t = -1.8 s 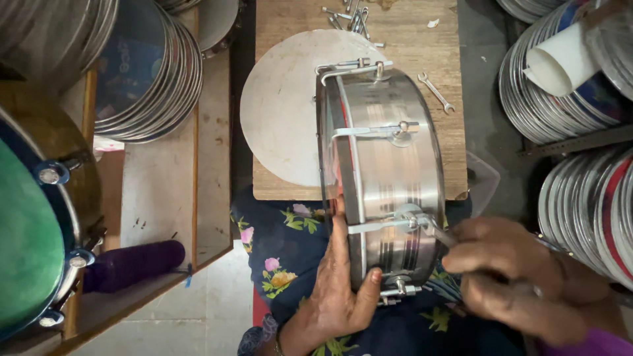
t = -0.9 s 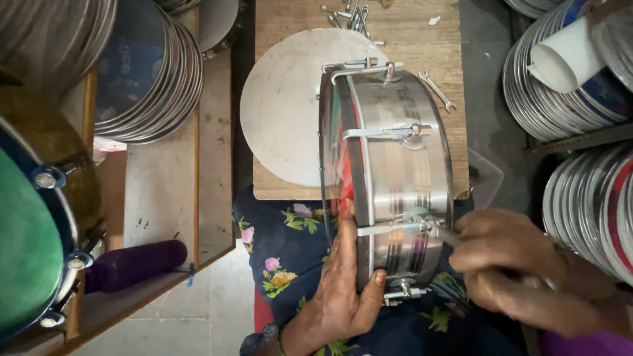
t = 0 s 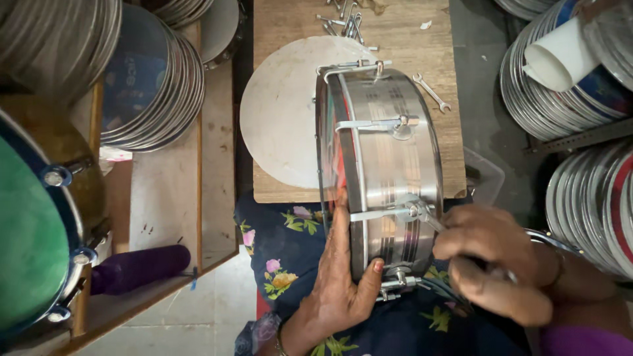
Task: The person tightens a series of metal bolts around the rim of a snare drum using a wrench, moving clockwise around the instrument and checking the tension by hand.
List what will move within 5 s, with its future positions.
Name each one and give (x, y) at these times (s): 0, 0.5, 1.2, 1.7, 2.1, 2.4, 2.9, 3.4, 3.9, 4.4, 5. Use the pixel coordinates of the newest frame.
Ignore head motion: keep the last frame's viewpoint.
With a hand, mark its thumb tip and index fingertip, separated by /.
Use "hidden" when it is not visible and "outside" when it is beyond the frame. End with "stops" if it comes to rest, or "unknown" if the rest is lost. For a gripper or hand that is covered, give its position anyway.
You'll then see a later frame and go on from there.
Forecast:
steel snare drum: (382, 176) (379, 169) (382, 177) (379, 169) (381, 165) (377, 159) (376, 165) (380, 183) (381, 186) (384, 191) (343, 170)
large steel wrench: (463, 245) (469, 180) (482, 236) (472, 258) (480, 255) (483, 198) (469, 162) (473, 195) (467, 154) (411, 77) (410, 161)
left hand: (375, 260)/(336, 203) (371, 255)/(337, 202) (375, 232)/(338, 173) (375, 232)/(327, 172) (382, 236)/(335, 176) (378, 233)/(335, 177) (376, 224)/(323, 170) (356, 165)/(317, 106) (375, 189)/(327, 134) (374, 193)/(338, 134) (340, 192)/(309, 146)
right hand: (449, 267)/(468, 268) (463, 172)/(472, 152) (493, 258)/(463, 253) (475, 283)/(456, 261) (460, 274)/(460, 259) (490, 195)/(512, 167) (458, 138)/(473, 123) (464, 186)/(484, 172) (468, 146)/(498, 135) (406, 25)/(401, 21) (403, 135)/(396, 144)

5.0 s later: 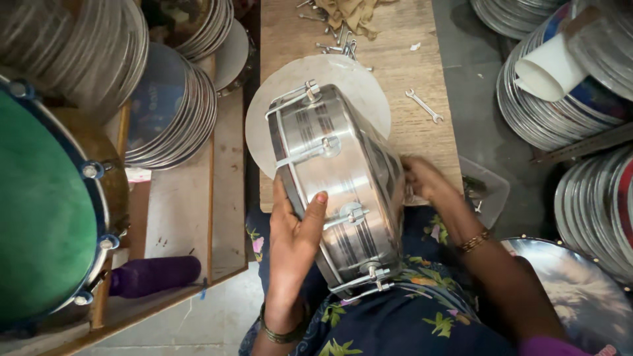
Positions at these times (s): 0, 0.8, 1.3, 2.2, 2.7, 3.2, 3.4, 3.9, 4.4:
steel snare drum: (338, 186) (364, 177) (352, 164) (364, 159) (361, 159) (362, 156) (362, 158) (356, 160) (354, 161)
large steel wrench: (408, 180) hidden hidden (429, 224) (413, 135) (443, 211) (423, 162) (453, 220) (404, 149)
left hand: (323, 195)/(298, 158) (334, 238)/(314, 196) (333, 217)/(295, 178) (355, 229)/(322, 184) (354, 225)/(321, 183) (357, 226)/(326, 184) (357, 226)/(326, 184) (353, 225)/(319, 182) (355, 227)/(320, 183)
right hand: (399, 155)/(393, 165) (379, 143)/(374, 150) (413, 112)/(406, 110) (441, 255)/(444, 247) (420, 106)/(415, 88) (438, 230)/(436, 208) (424, 146)/(421, 125) (453, 239)/(446, 230) (396, 118)/(396, 104)

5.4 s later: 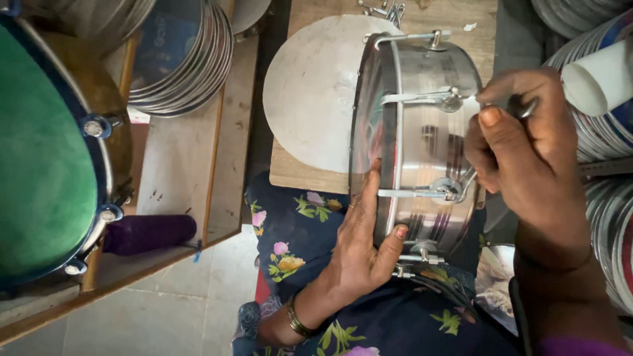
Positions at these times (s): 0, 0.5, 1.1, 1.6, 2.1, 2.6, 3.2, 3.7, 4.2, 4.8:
large steel wrench: (493, 150) (508, 239) (531, 257) (510, 254) (500, 141) (510, 232) (553, 155) (520, 192) (560, 171) (502, 154)
right hand: (491, 115)/(486, 102) (502, 259)/(519, 274) (541, 278)/(513, 265) (489, 276)/(481, 261) (525, 111)/(515, 85) (522, 252)/(533, 233) (572, 126)/(582, 100) (528, 183)/(531, 163) (583, 151)/(600, 125) (505, 119)/(508, 104)

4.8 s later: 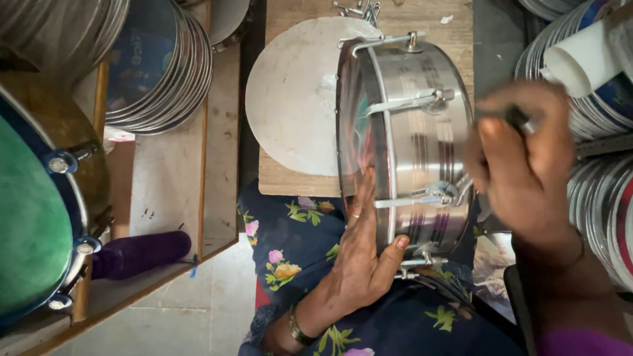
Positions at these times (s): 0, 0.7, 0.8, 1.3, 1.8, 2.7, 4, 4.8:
steel snare drum: (407, 152) (409, 153) (408, 153) (408, 158) (406, 154) (404, 156) (405, 148) (409, 174)
large steel wrench: (491, 158) (490, 240) (521, 230) (504, 157) (513, 232) (499, 233) (503, 226) (489, 201)
left hand: (401, 239)/(368, 178) (397, 238)/(366, 176) (399, 239)/(368, 177) (399, 237)/(367, 179) (398, 238)/(364, 177) (396, 236)/(361, 178) (397, 236)/(362, 174) (379, 203)/(326, 135)
right hand: (491, 123)/(493, 107) (511, 273)/(478, 241) (503, 236)/(481, 211) (524, 121)/(529, 102) (505, 233)/(528, 250) (492, 247)/(521, 264) (498, 243)/(530, 232) (490, 178)/(496, 159)

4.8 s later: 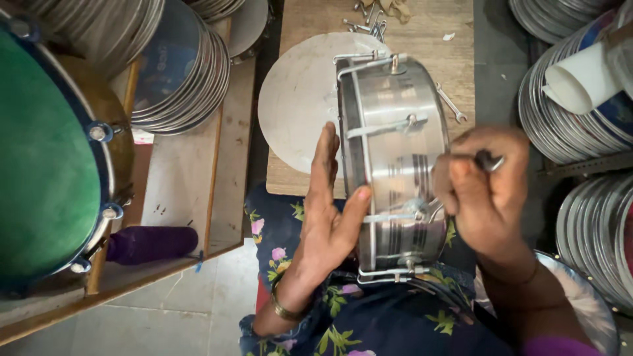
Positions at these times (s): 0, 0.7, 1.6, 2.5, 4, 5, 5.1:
steel snare drum: (394, 166) (389, 176) (352, 184) (400, 137) (398, 135) (404, 135) (403, 135)
large steel wrench: (461, 186) (469, 161) hidden (455, 179) (456, 114) (476, 116) (530, 127)
left hand: (368, 191)/(323, 134) (375, 186)/(344, 129) (322, 215)/(294, 168) (370, 183)/(346, 155) (386, 162)/(360, 111) (390, 182)/(362, 133) (389, 182)/(361, 133)
right hand: (460, 165)/(465, 150) (470, 132)/(469, 117) (387, 163)/(376, 170) (464, 153)/(449, 154) (464, 77)/(461, 59) (491, 80)/(483, 61) (528, 118)/(533, 88)

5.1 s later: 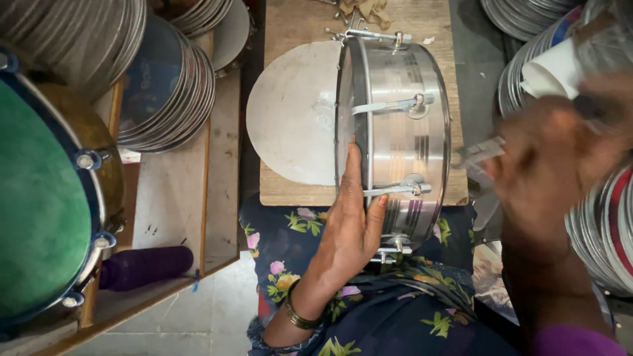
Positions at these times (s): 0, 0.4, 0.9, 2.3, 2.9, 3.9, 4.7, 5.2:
large steel wrench: (526, 133) (464, 216) (524, 193) (444, 158) (463, 240) (498, 221) (490, 230) (520, 183)
left hand: (381, 196)/(348, 147) (381, 195)/(348, 147) (382, 206)/(349, 158) (382, 213)/(346, 167) (381, 212)/(343, 165) (398, 220)/(352, 165) (396, 222)/(359, 167) (391, 216)/(351, 165)
right hand: (524, 125)/(526, 92) (460, 227)/(460, 221) (533, 193)/(546, 174) (445, 136)/(441, 106) (455, 260)/(475, 270) (480, 214)/(499, 203) (487, 244)/(517, 246) (527, 166)/(543, 139)

